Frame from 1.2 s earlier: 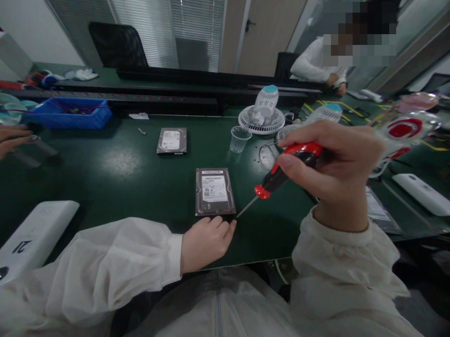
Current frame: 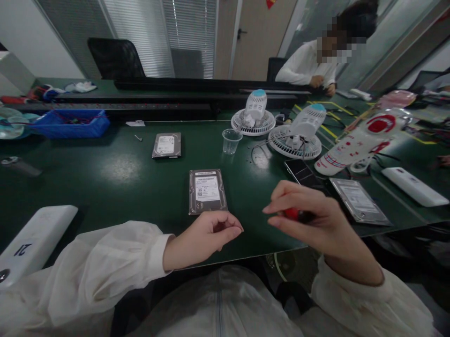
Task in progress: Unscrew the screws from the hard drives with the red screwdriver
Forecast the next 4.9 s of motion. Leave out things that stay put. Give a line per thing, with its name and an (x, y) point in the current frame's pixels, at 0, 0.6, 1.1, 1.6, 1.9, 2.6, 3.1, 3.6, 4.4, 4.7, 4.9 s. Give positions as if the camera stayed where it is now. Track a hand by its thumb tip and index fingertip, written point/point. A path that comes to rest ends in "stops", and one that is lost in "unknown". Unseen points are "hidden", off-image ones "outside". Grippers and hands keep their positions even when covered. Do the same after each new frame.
red and black screwdriver: (292, 215) (256, 216) (272, 179) (283, 155) (285, 149) (206, 163) (189, 172) (188, 175) (177, 171) (176, 176) (175, 171)
tiny metal screw: (243, 231) (229, 219) (245, 165) (243, 166) (243, 166) hidden hidden hidden hidden hidden hidden
left hand: (244, 228)/(240, 236) (235, 214)/(232, 230) (242, 250)/(247, 267) (242, 260)/(247, 274) (239, 267)/(239, 263) (189, 216)/(191, 213) stops
right hand: (267, 218)/(264, 216) (238, 221)/(234, 222) (250, 165)/(248, 166) (276, 144)/(269, 136) (276, 145)/(277, 123) (210, 167)/(204, 129) (191, 180)/(176, 155) (187, 182)/(174, 158) (179, 162)/(157, 151) (164, 175)/(161, 160) (179, 171)/(149, 149)

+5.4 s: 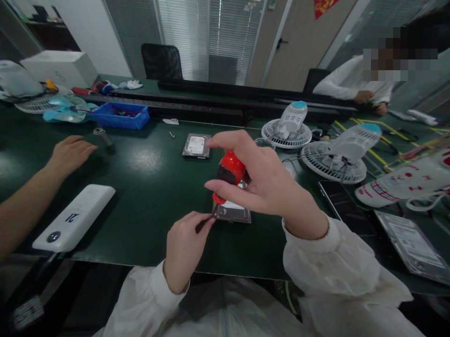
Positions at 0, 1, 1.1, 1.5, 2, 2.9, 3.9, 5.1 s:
right hand: (210, 184)/(204, 151) (226, 176)/(210, 158) (228, 175)/(206, 155) (224, 178)/(210, 160) (224, 181)/(206, 159) (231, 176)/(204, 149) (224, 184)/(214, 162) (215, 180)/(213, 153)

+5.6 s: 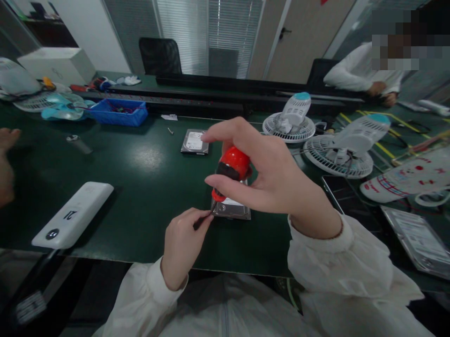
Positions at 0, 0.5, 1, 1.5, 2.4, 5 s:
right hand: (211, 175)/(204, 149) (208, 177)/(209, 151) (212, 179)/(209, 151) (224, 179)/(209, 151) (226, 179)/(212, 150) unknown

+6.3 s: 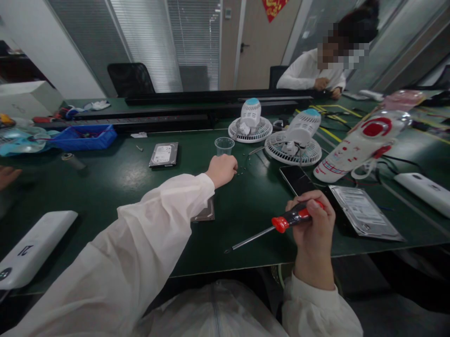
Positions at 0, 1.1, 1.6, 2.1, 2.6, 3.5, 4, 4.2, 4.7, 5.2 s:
red and black screwdriver: (290, 220) (232, 121) (165, 147) (162, 153) (159, 154) (167, 161) (163, 159) (159, 157) (165, 160) (162, 157)
left hand: (234, 170)/(235, 170) (175, 206)/(177, 197) (180, 207)/(184, 197) stops
right hand: (306, 198)/(301, 203) (231, 116)/(272, 65) (168, 150)/(163, 113) (166, 154)/(160, 125) (160, 158)/(149, 127) (158, 157)/(156, 141) (162, 154)/(151, 140) (159, 159)/(148, 138) (151, 165)/(160, 144) (149, 160)/(155, 141)

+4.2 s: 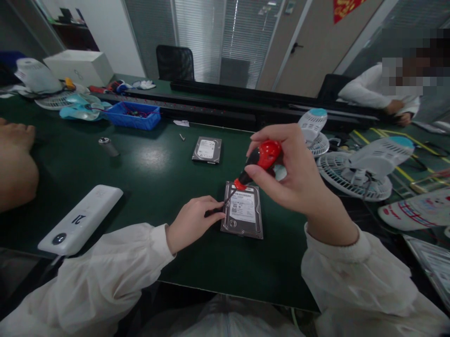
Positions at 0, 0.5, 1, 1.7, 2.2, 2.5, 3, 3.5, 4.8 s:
red and black screwdriver: (252, 168) (256, 173) (256, 170) (257, 177) (255, 173) (257, 178) (259, 175) (253, 170) (255, 173)
right hand: (248, 169)/(249, 144) (243, 177)/(249, 151) (249, 173)/(244, 146) (248, 171)/(243, 141) (252, 169)/(246, 143) (244, 173)/(244, 148) (250, 167)/(250, 151) (249, 172)/(248, 145) (247, 170)/(247, 153)

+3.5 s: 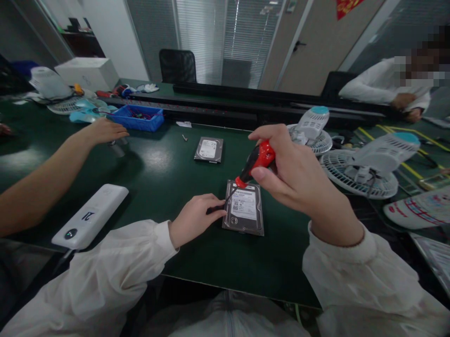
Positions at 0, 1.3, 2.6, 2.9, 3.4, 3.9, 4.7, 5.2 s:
right hand: (246, 168)/(246, 143) (245, 166)/(245, 150) (247, 171)/(232, 133) (259, 169)/(239, 144) (259, 172)/(250, 156) (256, 168)/(252, 151) (254, 168)/(242, 146) (254, 168)/(242, 145)

